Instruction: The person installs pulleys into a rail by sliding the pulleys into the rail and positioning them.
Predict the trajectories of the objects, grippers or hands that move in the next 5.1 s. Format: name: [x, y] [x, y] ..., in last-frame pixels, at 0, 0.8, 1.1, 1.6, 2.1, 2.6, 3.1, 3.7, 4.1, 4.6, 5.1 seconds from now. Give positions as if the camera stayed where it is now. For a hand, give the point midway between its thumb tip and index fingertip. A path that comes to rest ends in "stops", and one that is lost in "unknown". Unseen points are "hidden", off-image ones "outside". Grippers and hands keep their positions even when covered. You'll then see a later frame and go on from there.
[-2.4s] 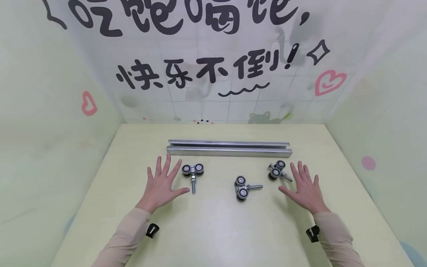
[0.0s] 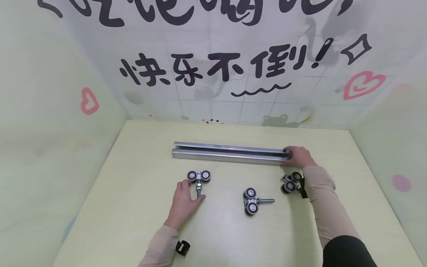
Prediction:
four-wheel metal pulley with bolt: [199, 179] [199, 180] [199, 180] [199, 179] [200, 175] [202, 171] [205, 168] stops
left hand: [192, 189] [194, 193] [192, 195] [190, 194] [192, 183] [194, 172] [197, 162] [197, 161] [196, 162] stops

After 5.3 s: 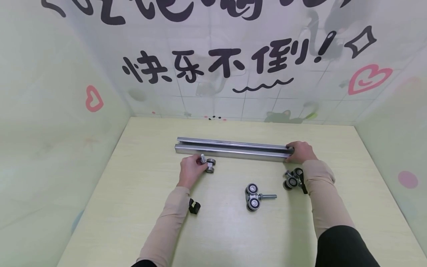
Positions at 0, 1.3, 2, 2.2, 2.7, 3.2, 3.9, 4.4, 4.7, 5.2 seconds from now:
four-wheel metal pulley with bolt: [207, 164] [183, 160] [166, 154] [165, 152] [167, 145] [170, 142] [174, 140] [178, 140] [180, 139] [182, 139]
left hand: [199, 162] [175, 158] [158, 152] [156, 149] [159, 142] [162, 139] [169, 139] [173, 140] [175, 140] [177, 141]

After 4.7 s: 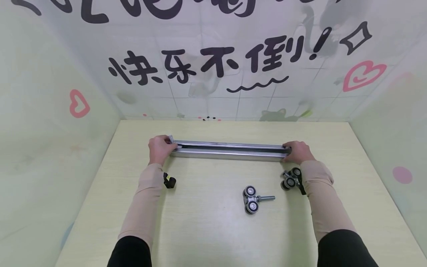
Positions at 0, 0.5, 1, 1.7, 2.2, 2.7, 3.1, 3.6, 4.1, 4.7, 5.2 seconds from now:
four-wheel metal pulley with bolt: [173, 142] [175, 142] [181, 143] [187, 143] stops
left hand: [168, 143] [171, 144] [176, 145] [182, 147] stops

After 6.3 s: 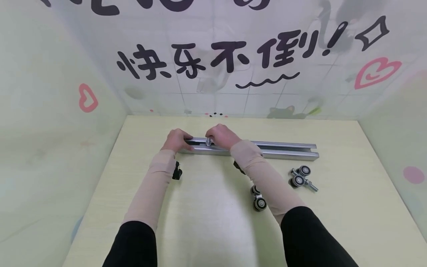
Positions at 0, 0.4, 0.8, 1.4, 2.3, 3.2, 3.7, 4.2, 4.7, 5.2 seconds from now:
four-wheel metal pulley with bolt: [209, 142] [215, 142] [224, 143] [233, 143] [253, 144] [265, 144] [271, 145] [277, 145] [286, 145] [293, 146]
right hand: [203, 138] [210, 138] [219, 138] [229, 138] [249, 140] [262, 139] unknown

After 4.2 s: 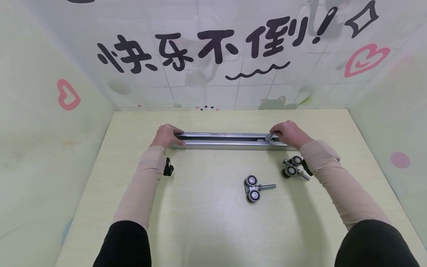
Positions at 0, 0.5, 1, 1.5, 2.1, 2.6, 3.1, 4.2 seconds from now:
four-wheel metal pulley with bolt: [269, 138] [278, 138] [285, 138] [295, 138] [301, 138] hidden hidden [307, 132]
left hand: [179, 138] [179, 138] [179, 138] [179, 138] [179, 138] [179, 139] [179, 138] [193, 134]
right hand: [267, 133] [277, 133] [284, 132] [295, 133] [300, 133] [276, 134] [275, 140] [276, 139]

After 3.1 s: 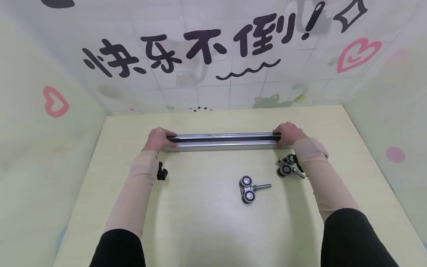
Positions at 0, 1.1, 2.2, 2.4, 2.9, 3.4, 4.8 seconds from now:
left hand: [171, 141] [185, 136] [265, 175] [265, 179] [263, 186] [261, 185] [258, 185]

